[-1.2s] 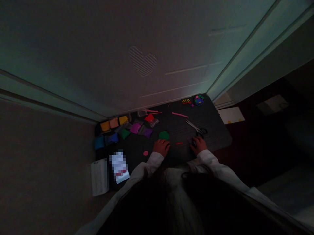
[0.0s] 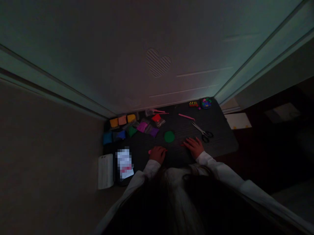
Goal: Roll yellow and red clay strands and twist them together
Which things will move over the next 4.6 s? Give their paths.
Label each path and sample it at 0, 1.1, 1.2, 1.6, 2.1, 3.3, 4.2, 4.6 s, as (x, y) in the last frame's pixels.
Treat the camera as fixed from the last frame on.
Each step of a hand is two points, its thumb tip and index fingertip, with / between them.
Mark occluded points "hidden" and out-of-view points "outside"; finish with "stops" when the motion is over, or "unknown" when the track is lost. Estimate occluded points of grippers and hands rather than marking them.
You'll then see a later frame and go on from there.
clear plastic pressing plate: (186, 143) (182, 144) (181, 141) (181, 143) (182, 148) (182, 147) (180, 141) (180, 142)
left hand: (165, 151)/(166, 150) (163, 152)/(165, 150) (163, 152)/(165, 150) (163, 152)/(165, 151) (163, 152)/(165, 151) (163, 152)/(165, 150) (149, 154)/(146, 148) (150, 153)/(148, 149)
right hand: (191, 148)/(185, 143) (186, 151)/(182, 145) stops

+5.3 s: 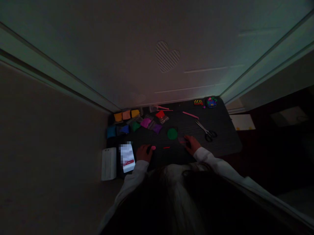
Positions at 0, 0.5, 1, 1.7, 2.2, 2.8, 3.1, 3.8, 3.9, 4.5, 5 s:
clear plastic pressing plate: (183, 140) (182, 139) (182, 142) (181, 140) (182, 144) (182, 145) (182, 150) (180, 141) (181, 148) (179, 142) (183, 141)

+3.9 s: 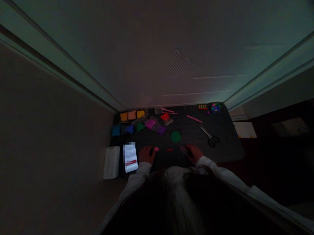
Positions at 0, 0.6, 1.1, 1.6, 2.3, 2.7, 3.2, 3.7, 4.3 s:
pink clay disc: (156, 149) (156, 149) (156, 149) (157, 148) (159, 146) (164, 144) (173, 139) (174, 140) (177, 142)
clear plastic pressing plate: (184, 150) (183, 144) (187, 143) (196, 138) (198, 137) (198, 137) hidden hidden hidden
left hand: (155, 150)/(154, 147) (156, 149)/(153, 147) (156, 149)/(153, 147) (156, 150)/(154, 147) (160, 145)/(157, 144) (165, 143)/(163, 140) (174, 143)/(173, 138) (175, 145)/(174, 137) (177, 148)/(177, 140)
right hand: (188, 154)/(186, 144) (188, 152)/(185, 142) (190, 150)/(190, 139) (192, 143)/(192, 137) (187, 146)/(186, 145) (183, 145)/(182, 144) (189, 146)/(183, 143) (186, 150)/(186, 144) (189, 148)/(187, 143)

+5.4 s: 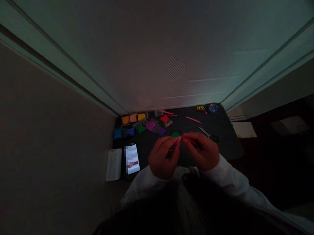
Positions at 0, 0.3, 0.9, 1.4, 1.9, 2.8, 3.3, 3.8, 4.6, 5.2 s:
pink clay disc: (179, 140) (179, 140) (179, 140) (180, 140) (179, 137) (178, 127) (208, 136) (213, 133) (224, 148) (220, 146)
long red clay strand: (186, 138) (187, 138) (187, 139) (186, 140) (186, 139) (185, 137) (212, 158) (209, 150) (206, 167) (204, 180)
left hand: (178, 146)/(179, 139) (178, 146)/(180, 139) (178, 147)/(180, 140) (178, 147)/(181, 140) (178, 146)/(181, 136) (172, 134)/(177, 127) (198, 144)/(208, 131) (200, 153)/(211, 133) (206, 155)/(220, 144) (198, 148)/(212, 142)
right hand: (186, 144)/(183, 137) (186, 144)/(182, 138) (187, 144)/(182, 138) (185, 145)/(181, 140) (185, 144)/(182, 139) (202, 139)/(193, 134) (218, 142)/(216, 133) (222, 150)/(221, 135) (226, 157)/(229, 148) (218, 157)/(223, 142)

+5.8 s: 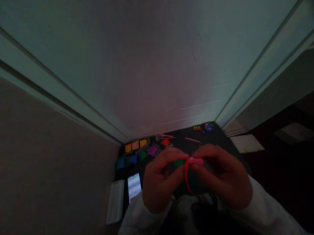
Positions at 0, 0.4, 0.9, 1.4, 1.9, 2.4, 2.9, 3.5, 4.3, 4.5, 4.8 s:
pink clay disc: (196, 161) (196, 162) (191, 170) (190, 170) (190, 161) (187, 158) (182, 157) (181, 161) (180, 162) (179, 161) (169, 158)
long red clay strand: (187, 176) (189, 170) (184, 176) (185, 176) (186, 174) (189, 171) (188, 164) (186, 160) (186, 161) (186, 161) (191, 159)
left hand: (186, 168)/(188, 157) (184, 168)/(190, 163) (182, 173)/(189, 170) (182, 174)/(188, 171) (184, 172)/(188, 159) (185, 169)/(185, 158) (184, 169)/(182, 159) (183, 168)/(186, 159) (180, 167)/(182, 160) (180, 167)/(182, 160) (171, 161)/(170, 155)
right hand: (197, 169)/(195, 159) (199, 171)/(195, 161) (197, 176)/(190, 169) (195, 176)/(189, 170) (192, 168)/(193, 158) (189, 161)/(191, 155) (191, 156)/(185, 154) (185, 165)/(186, 160) (187, 167)/(184, 158) (188, 165)/(185, 162) (193, 159)/(192, 155)

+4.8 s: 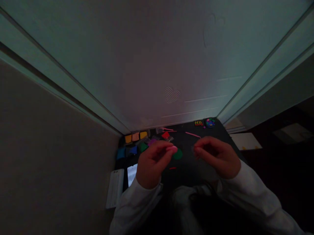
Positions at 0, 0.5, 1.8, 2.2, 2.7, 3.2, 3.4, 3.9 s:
pink clay disc: (172, 149) hidden hidden hidden hidden hidden hidden (161, 165)
long red clay strand: (196, 151) (194, 162) (187, 168) stops
short red clay strand: (173, 168) (173, 168) (172, 168) (170, 166) (169, 165) (168, 165) (166, 164) (154, 160)
left hand: (174, 153)/(173, 147) (161, 162)/(162, 159) (171, 169)/(172, 168) (169, 168)/(170, 166) (167, 167)/(169, 165) (167, 168)/(168, 165) (167, 167)/(168, 162) (154, 157)/(155, 156)
right hand: (197, 152)/(195, 148) (192, 162)/(193, 160) (191, 166)/(192, 164) (194, 168)/(193, 164) (199, 166)/(198, 163) (196, 164)/(198, 164) stops

